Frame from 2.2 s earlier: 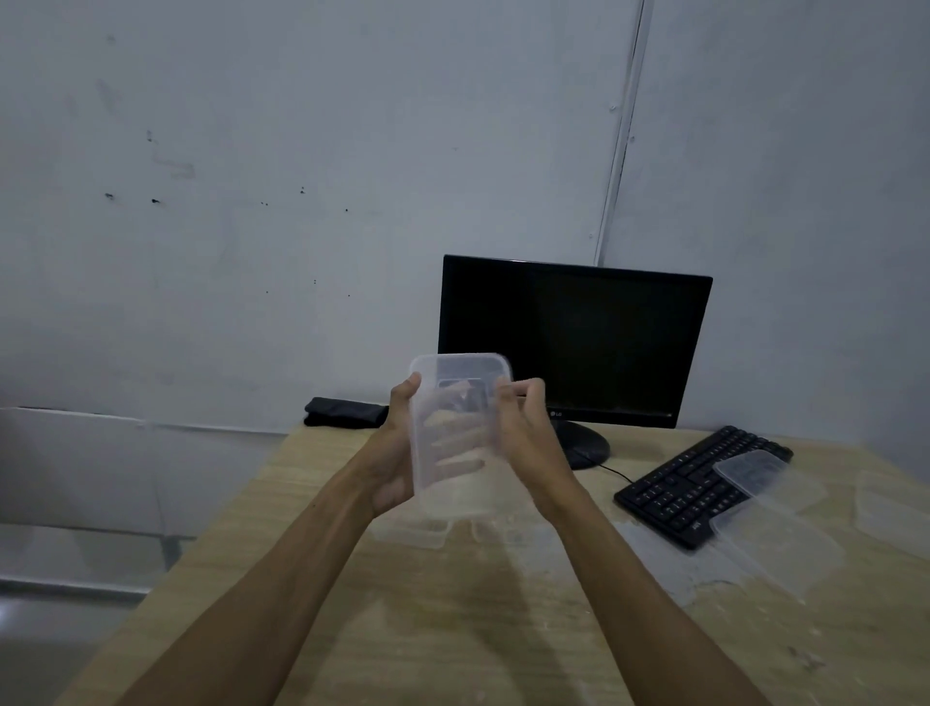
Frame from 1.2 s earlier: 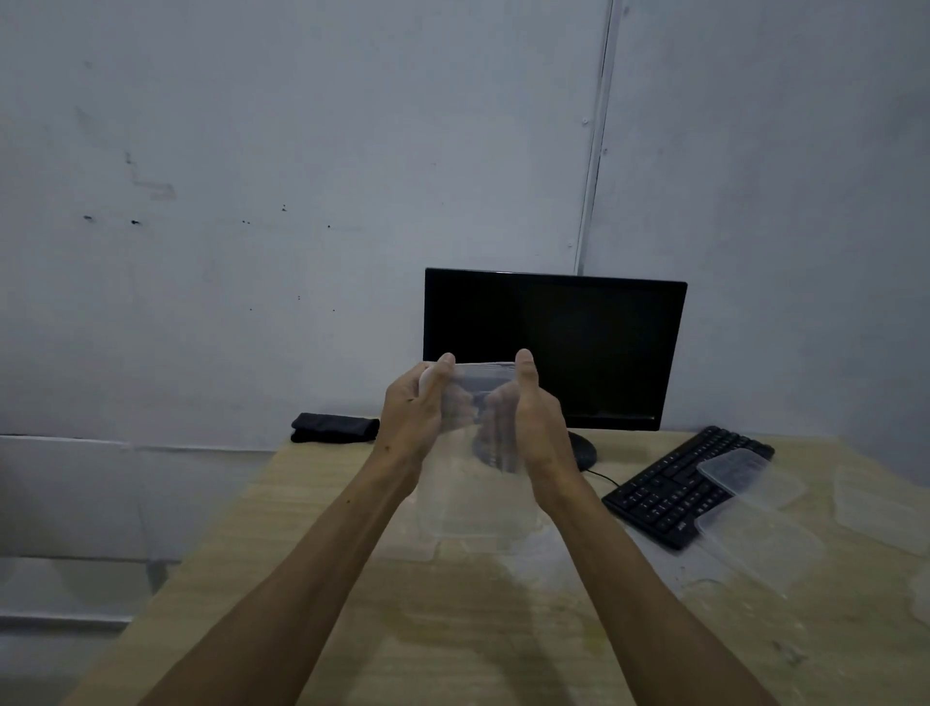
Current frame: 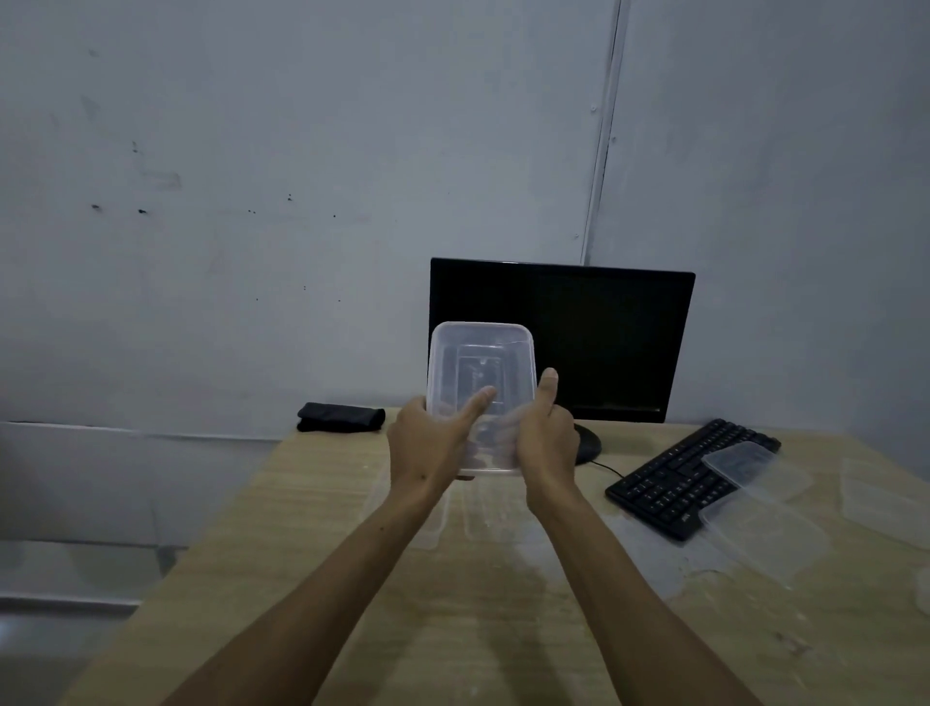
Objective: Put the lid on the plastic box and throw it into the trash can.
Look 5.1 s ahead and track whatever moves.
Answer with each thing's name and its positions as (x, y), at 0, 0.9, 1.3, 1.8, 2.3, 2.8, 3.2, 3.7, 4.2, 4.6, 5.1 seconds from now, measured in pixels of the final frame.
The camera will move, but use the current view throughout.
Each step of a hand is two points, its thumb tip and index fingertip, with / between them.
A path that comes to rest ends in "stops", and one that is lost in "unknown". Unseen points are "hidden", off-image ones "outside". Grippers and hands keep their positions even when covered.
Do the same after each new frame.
clear plastic box: (481, 399) (455, 380) (421, 424) (103, 568) outside outside outside outside hidden hidden hidden
clear plastic lid: (481, 396) (455, 377) (421, 419) (106, 556) outside outside outside outside hidden hidden hidden
clear plastic box: (411, 520) (411, 520) (411, 520) (411, 520) (411, 520) (411, 520) (411, 520) (411, 520) (413, 501) (406, 472) (411, 468)
clear plastic lid: (497, 517) (497, 517) (497, 517) (497, 517) (497, 517) (497, 517) (497, 517) (497, 517) (497, 517) (487, 498) (493, 498)
left hand: (497, 389)/(465, 414) (452, 428)/(453, 428) (392, 430)/(397, 436) (64, 521)/(75, 526) outside outside (31, 668)/(48, 668) (294, 527)/(302, 530) (373, 503)/(370, 512) (377, 486)/(363, 488) (383, 482)/(371, 485)
right hand: (551, 372)/(510, 414) (481, 405)/(449, 457) (445, 425)/(451, 421) (270, 521)/(277, 532) outside/(60, 679) outside/(63, 683) (91, 702)/(103, 644) (375, 492)/(372, 487) (463, 530)/(489, 519) (470, 528)/(481, 522) (486, 496)/(503, 485)

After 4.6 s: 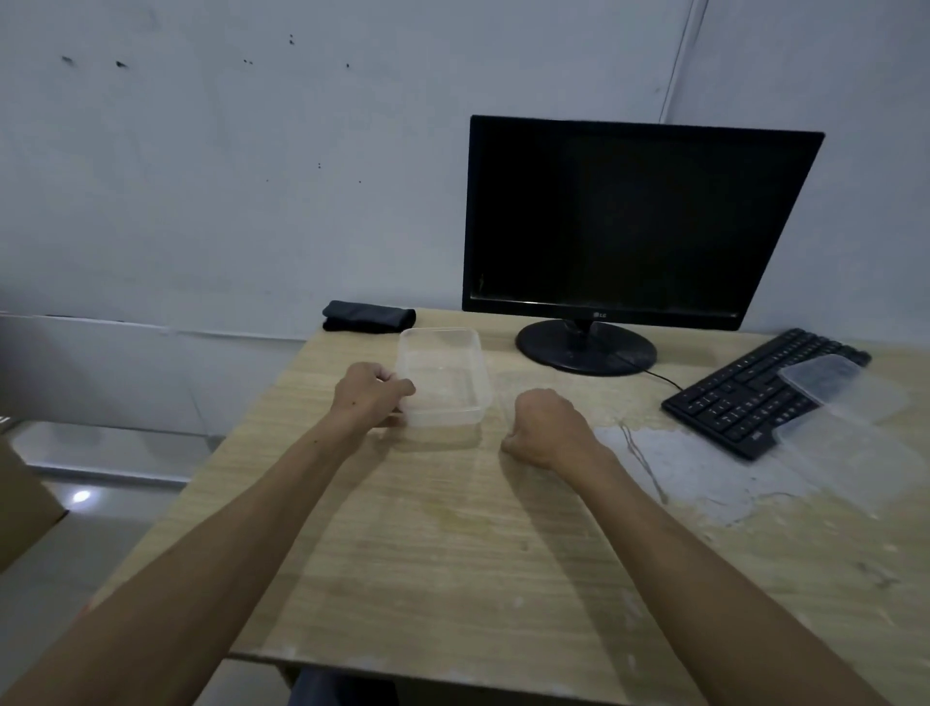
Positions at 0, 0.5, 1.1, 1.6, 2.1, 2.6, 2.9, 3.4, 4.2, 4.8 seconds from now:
clear plastic box: (442, 377) (447, 373) (437, 366) (491, 356) (513, 350) (517, 343) (517, 358) (526, 375) (533, 370) (534, 355)
clear plastic lid: (532, 408) (537, 407) (538, 402) (505, 352) (529, 340) (519, 341) (517, 356) (526, 374) (532, 369) (533, 354)
left hand: (409, 390)/(395, 392) (416, 387)/(403, 389) (403, 384)/(402, 391) (445, 332)/(454, 333) (477, 345)/(475, 323) (478, 335)/(488, 329) (475, 320)/(490, 333) (512, 254)/(520, 285) (536, 257)/(533, 274) (533, 260)/(528, 272)
right hand: (511, 438)/(525, 432) (530, 405)/(548, 394) (558, 391)/(571, 400) (556, 349)/(538, 362) (589, 349)/(564, 360) (568, 331)/(553, 334) (574, 306)/(542, 345) (586, 263)/(545, 302) (575, 257)/(570, 283) (604, 254)/(551, 310)

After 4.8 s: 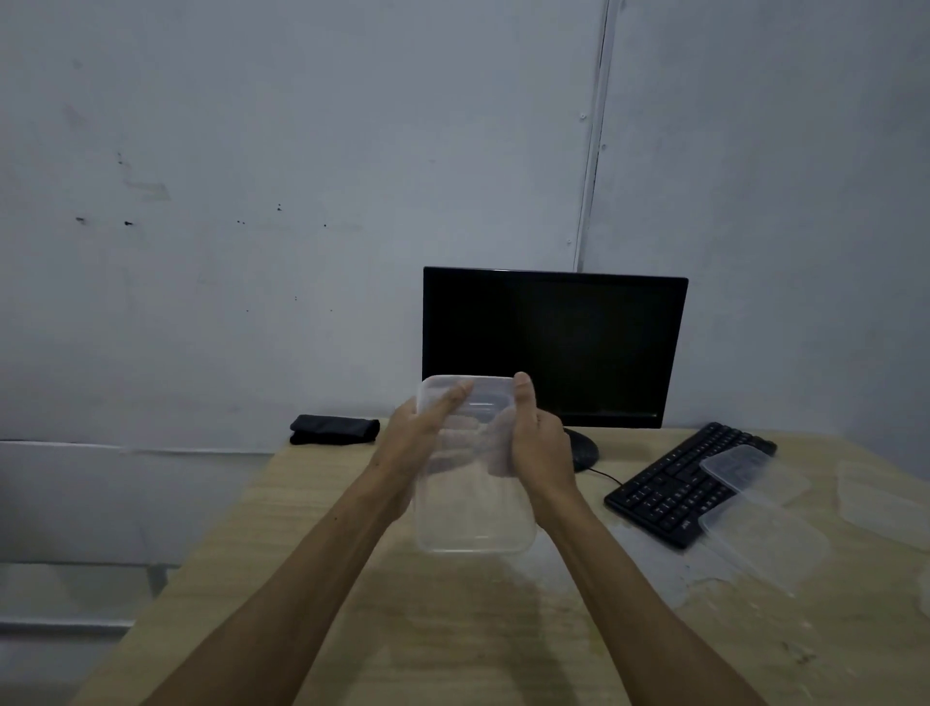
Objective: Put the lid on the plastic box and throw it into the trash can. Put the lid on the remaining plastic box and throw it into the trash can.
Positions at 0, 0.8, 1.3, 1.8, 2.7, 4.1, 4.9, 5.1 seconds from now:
clear plastic box: (475, 464) (466, 420) (461, 416) (463, 408) (16, 620) outside hidden hidden
clear plastic lid: (475, 463) (466, 416) (461, 413) (463, 403) (17, 610) outside hidden hidden
left hand: (470, 388)/(470, 394) (476, 418)/(455, 448) (477, 463)/(469, 444) (449, 451)/(450, 444) (50, 574)/(33, 521) outside (438, 496)/(449, 495) (553, 488)/(561, 488)
right hand: (526, 380)/(491, 423) (504, 416)/(474, 460) (501, 424)/(470, 460) (467, 430)/(468, 445) (206, 586)/(224, 584) outside (480, 489)/(476, 476) (596, 476)/(590, 469)

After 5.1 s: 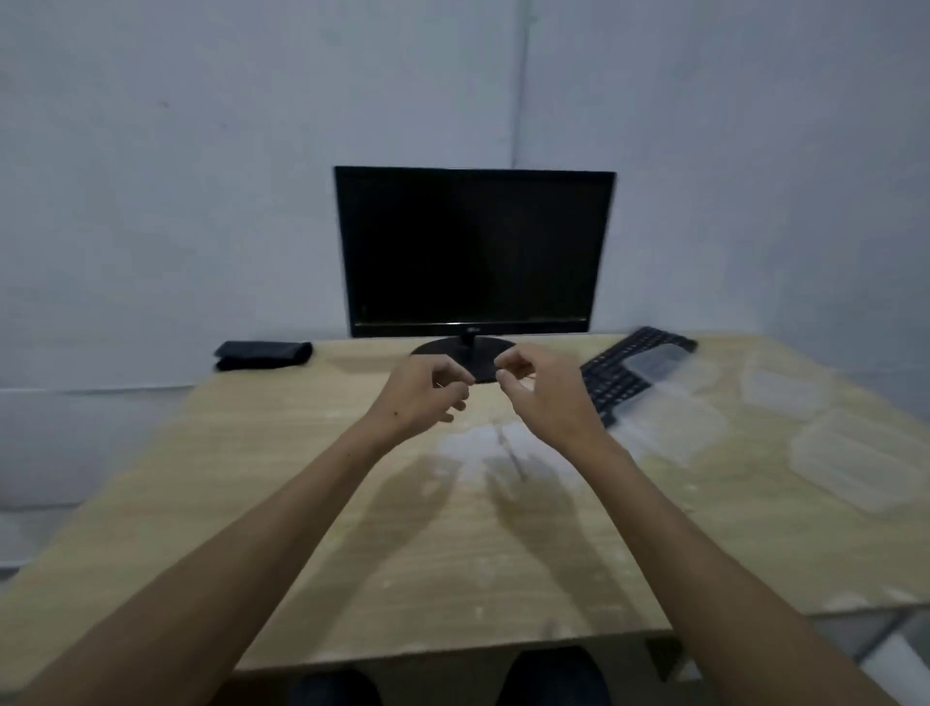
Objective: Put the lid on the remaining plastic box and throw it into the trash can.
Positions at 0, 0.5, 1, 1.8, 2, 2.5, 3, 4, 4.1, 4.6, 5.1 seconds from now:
clear plastic box: (857, 460) (857, 460) (854, 455) (830, 434) (806, 426) (634, 373) (538, 347) (473, 393) (471, 392) (449, 388) (446, 363)
clear plastic lid: (670, 424) (670, 424) (673, 418) (687, 393) (690, 370) (634, 353) (538, 344) (473, 391) (471, 391) (449, 386) (446, 349)
left hand: (460, 387)/(469, 386) (633, 407)/(601, 407) (612, 404)/(607, 403) (647, 398)/(650, 400) (661, 368)/(656, 367) (623, 397)/(621, 389) (548, 399)/(542, 384) (481, 318)/(485, 337) (477, 318)/(483, 336) (441, 303)/(440, 328) (445, 376)/(440, 382)
right hand: (501, 372)/(497, 366) (720, 416)/(730, 412) (874, 484)/outside (866, 458)/(865, 475) (852, 431)/(849, 444) (669, 368)/(666, 382) (563, 356)/(550, 358) (520, 295)/(493, 333) (512, 295)/(491, 328) (471, 337)/(460, 379) (467, 346)/(501, 334)

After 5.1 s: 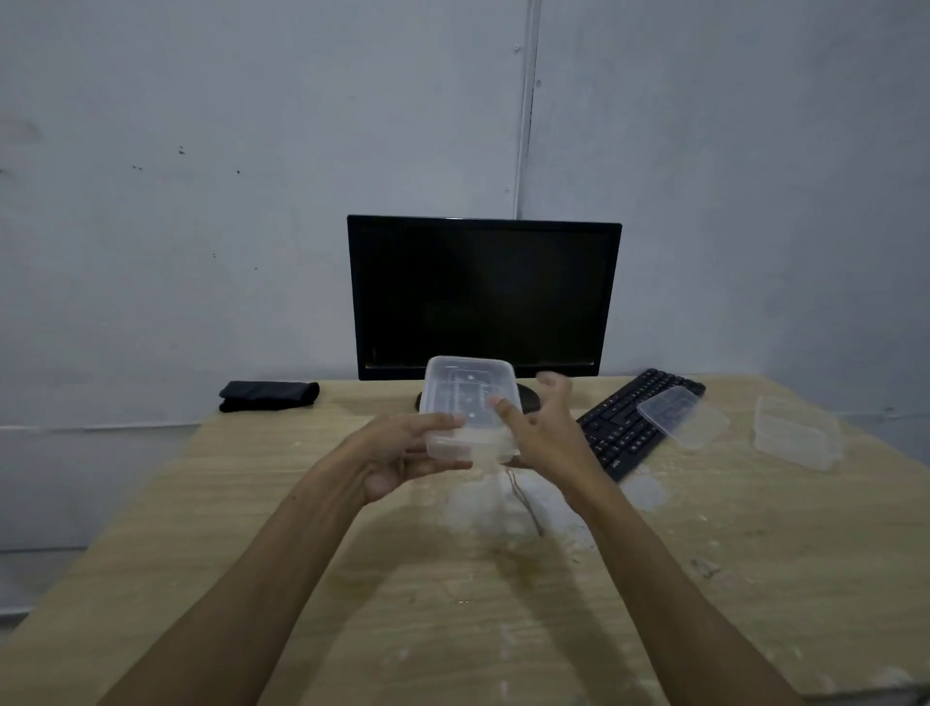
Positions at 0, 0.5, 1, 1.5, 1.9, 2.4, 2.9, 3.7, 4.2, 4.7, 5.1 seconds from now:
clear plastic box: (469, 415) (447, 428) (404, 418) (33, 567) outside outside outside outside outside outside hidden
clear plastic lid: (469, 400) (447, 407) (404, 412) (41, 557) outside outside outside outside outside outside hidden
left hand: (468, 428)/(460, 432) (446, 421)/(437, 428) (403, 403)/(406, 415) (138, 475)/(148, 462) outside outside outside outside outside (203, 505)/(217, 490) (478, 413)/(480, 392)
right hand: (489, 397)/(521, 382) (480, 449)/(476, 415) (461, 451)/(445, 435) (295, 513)/(300, 466) (39, 650)/(72, 588) outside/(9, 642) outside/(4, 642) outside/(4, 642) (56, 652)/(88, 579) (308, 483)/(319, 437) (529, 414)/(535, 379)

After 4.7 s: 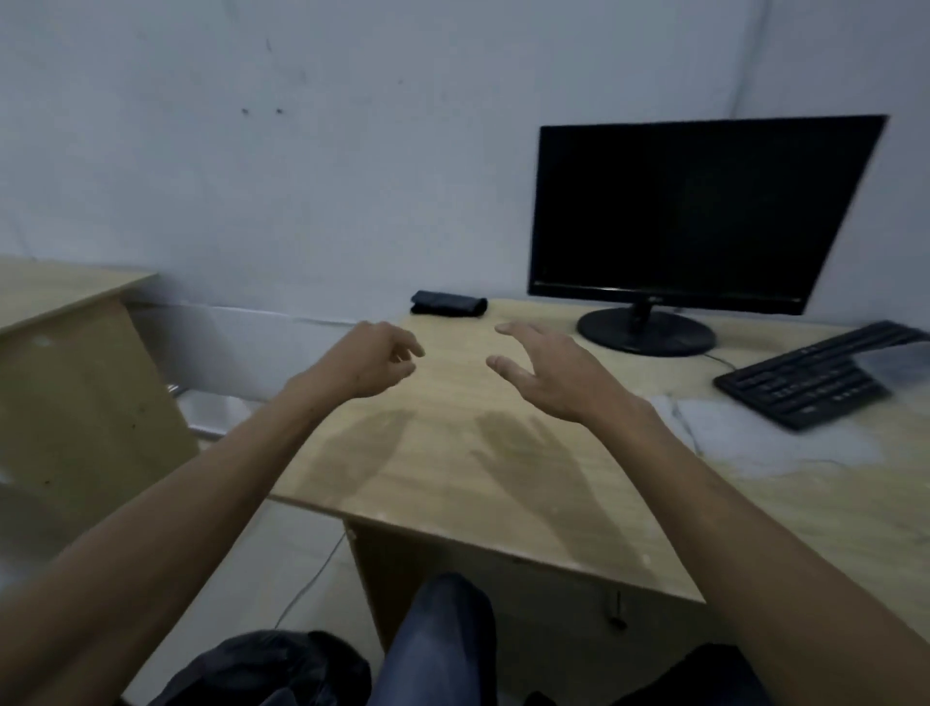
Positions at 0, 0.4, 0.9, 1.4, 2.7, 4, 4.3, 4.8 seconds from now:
clear plastic box: outside outside outside outside (740, 279) (639, 281) (633, 299) (634, 311)
clear plastic lid: (897, 371) (897, 371) (897, 371) (922, 376) (719, 267) (636, 289) (631, 307) (632, 320)
left hand: (409, 364)/(418, 357) (648, 325)/(652, 306) (915, 391)/(918, 379) (906, 389)/(905, 397) (748, 301)/(742, 295) (598, 221)/(610, 217) (608, 234)/(609, 220) (611, 209)/(632, 225)
right hand: (491, 355)/(499, 324) (708, 327)/(721, 295) outside outside (761, 291)/(747, 288) (697, 273)/(677, 256) (694, 274)/(652, 282) (706, 231)/(663, 253)

